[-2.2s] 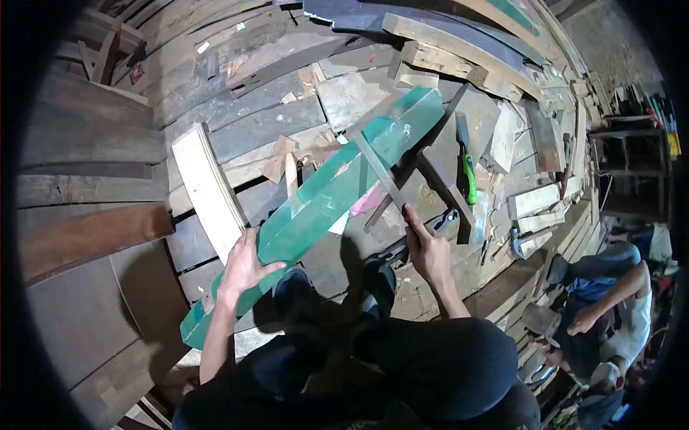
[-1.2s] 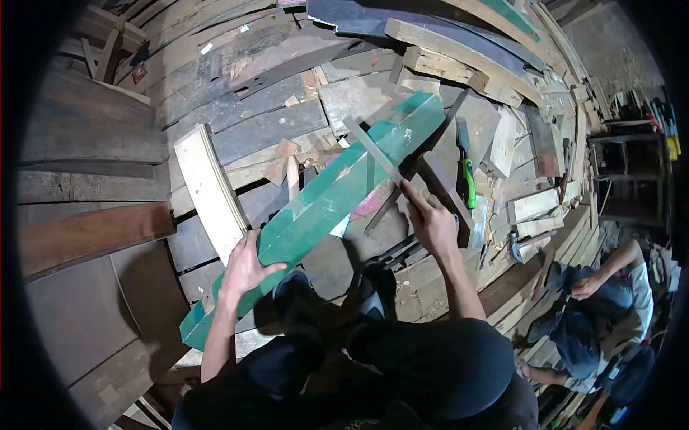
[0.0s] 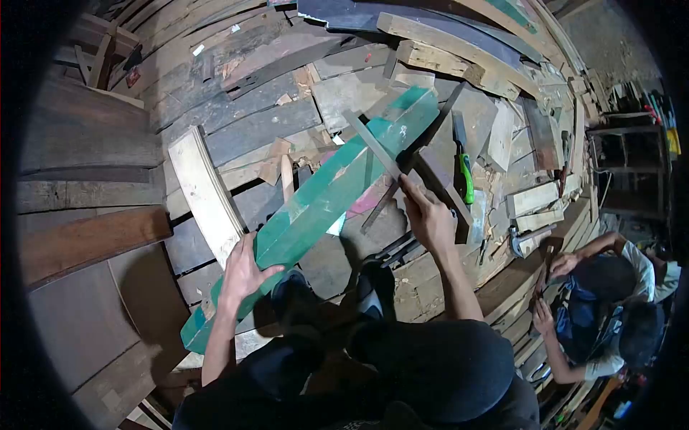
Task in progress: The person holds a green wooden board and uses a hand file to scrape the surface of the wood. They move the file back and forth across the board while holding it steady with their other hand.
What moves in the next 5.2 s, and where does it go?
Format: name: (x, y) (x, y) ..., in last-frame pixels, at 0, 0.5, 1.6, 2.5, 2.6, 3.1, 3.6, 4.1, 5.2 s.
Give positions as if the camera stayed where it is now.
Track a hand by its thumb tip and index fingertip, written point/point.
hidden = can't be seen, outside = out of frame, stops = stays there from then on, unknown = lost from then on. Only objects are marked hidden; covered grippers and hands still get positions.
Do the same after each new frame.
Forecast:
hand file with red and black handle: (389, 163) (380, 150) (396, 151) (401, 151) (390, 136) (400, 138) (412, 148) (419, 152) (435, 151)
right hand: (408, 201)/(405, 177) (400, 187)/(396, 162) (416, 187)/(411, 163) (420, 183)/(417, 159) (408, 166)/(403, 144) (419, 170)/(415, 148) (430, 180)/(428, 159) (437, 186)/(434, 165) (448, 182)/(446, 160)

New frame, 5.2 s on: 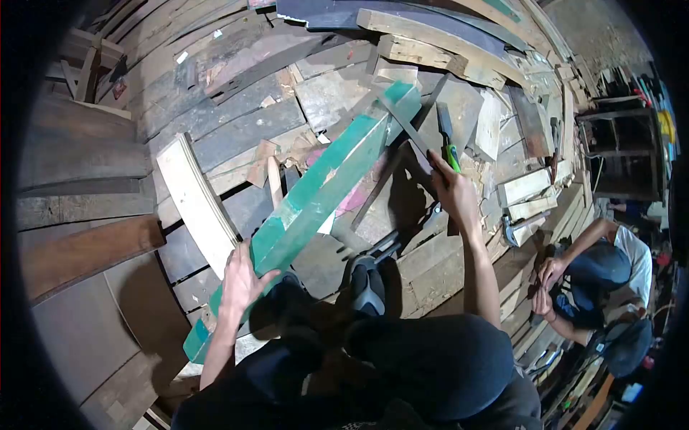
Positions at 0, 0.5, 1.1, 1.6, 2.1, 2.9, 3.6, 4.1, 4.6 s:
hand file with red and black handle: (420, 144) (421, 135) (424, 136) (428, 132) (432, 129) (418, 134) (404, 113) (397, 128) (410, 144)
right hand: (435, 174)/(432, 152) (439, 169)/(437, 147) (440, 169)/(438, 148) (441, 160)/(440, 138) (446, 161)/(443, 140) (429, 164)/(427, 143) (416, 139)/(414, 119) (413, 164)/(413, 143) (423, 178)/(422, 157)

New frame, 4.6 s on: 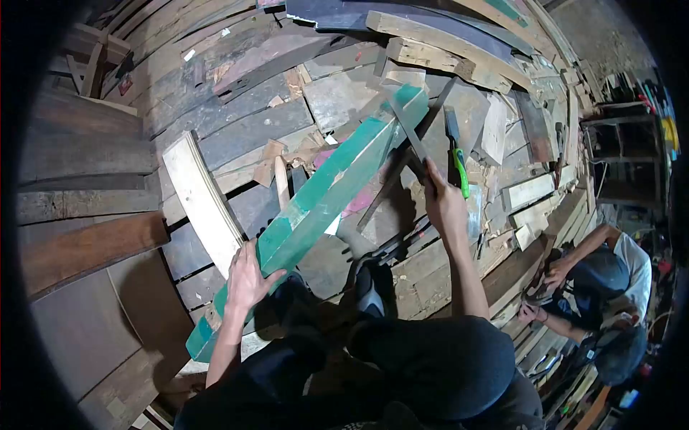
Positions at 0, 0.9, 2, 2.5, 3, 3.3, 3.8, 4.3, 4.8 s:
hand file with red and black handle: (418, 147) (424, 147) (429, 132) (432, 127) (433, 125) (438, 124) (440, 133) (433, 150) (433, 167)
right hand: (430, 181)/(429, 160) (437, 180)/(436, 160) (440, 163)/(440, 143) (442, 157)/(441, 137) (442, 154)/(442, 134) (445, 149)/(445, 130) (449, 162)/(449, 142) (438, 181)/(440, 161) (442, 203)/(444, 181)

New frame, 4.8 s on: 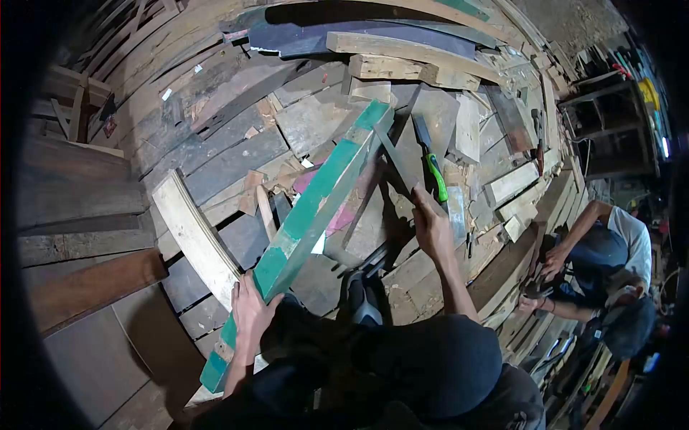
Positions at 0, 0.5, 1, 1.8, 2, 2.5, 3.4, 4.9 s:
hand file with red and black handle: (405, 176) (365, 193) (364, 196) (364, 196) (364, 196) (364, 196) (361, 193) (470, 192)
dark brown wood block: hidden (412, 185) (412, 185) (435, 152) (454, 127) (446, 134) stops
right hand: (418, 209)/(417, 188) (381, 230)/(391, 208) (415, 209)/(424, 192) (446, 183)/(452, 175) (456, 148)/(462, 150) (436, 164)/(445, 152) (374, 233)/(383, 217) (473, 249)/(482, 247)

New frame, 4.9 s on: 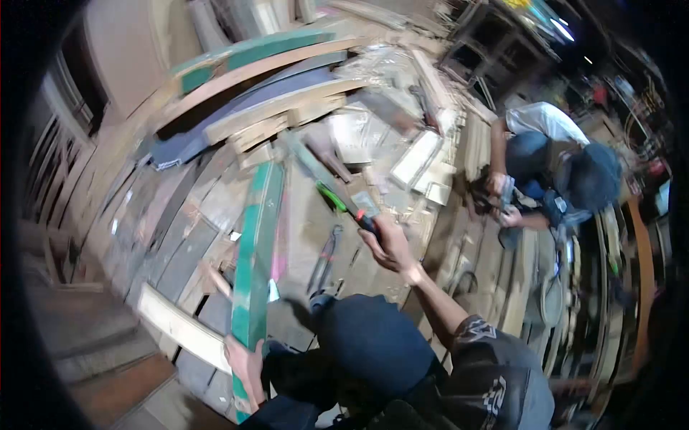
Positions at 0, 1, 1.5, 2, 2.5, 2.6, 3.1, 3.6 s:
green wooden board: (253, 282) (255, 273) (251, 286) (254, 292) (246, 291) (249, 290) (249, 300) (250, 301)
hand file with red and black handle: (339, 193) (580, 245) (348, 202) (276, 265) (276, 265) (278, 266) (277, 261) (274, 261)
right hand: (362, 233)/(371, 227) (593, 234)/(582, 237) (354, 239)/(357, 244) (310, 281)/(313, 270) (307, 283)/(307, 271) (308, 284)/(307, 272) (310, 274)/(293, 259) (305, 272)/(288, 259)

